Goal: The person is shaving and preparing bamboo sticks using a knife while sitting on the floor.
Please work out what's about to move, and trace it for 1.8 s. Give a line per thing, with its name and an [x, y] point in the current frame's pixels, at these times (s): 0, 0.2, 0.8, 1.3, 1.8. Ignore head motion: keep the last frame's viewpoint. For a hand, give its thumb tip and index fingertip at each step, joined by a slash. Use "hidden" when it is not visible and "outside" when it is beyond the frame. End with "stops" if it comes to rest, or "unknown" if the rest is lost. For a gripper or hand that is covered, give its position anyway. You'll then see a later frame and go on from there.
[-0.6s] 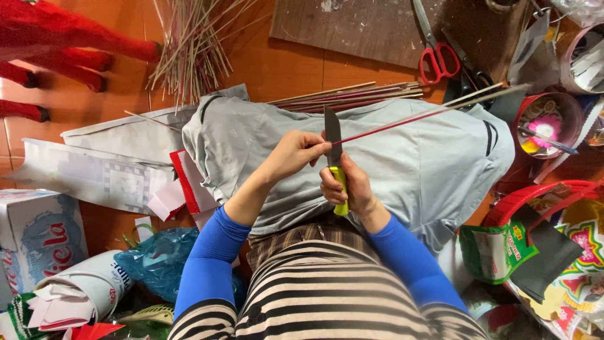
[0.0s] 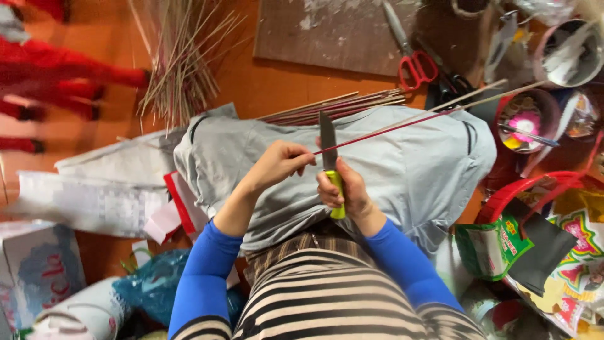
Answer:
knife with yellow-green handle: [331, 166] [326, 167] [327, 159] [319, 171] [313, 168]
split red bamboo stick: [427, 117] [426, 112] [398, 93] [383, 85] [390, 90]
left hand: [311, 157]/[313, 164] [316, 151]/[315, 161] [306, 139]/[309, 143] [333, 141]/[334, 131] [329, 139]/[328, 138]
right hand: [343, 153]/[329, 169] [338, 154]/[321, 177] [335, 148]/[320, 160] [318, 155]/[314, 166] [309, 160]/[309, 183]

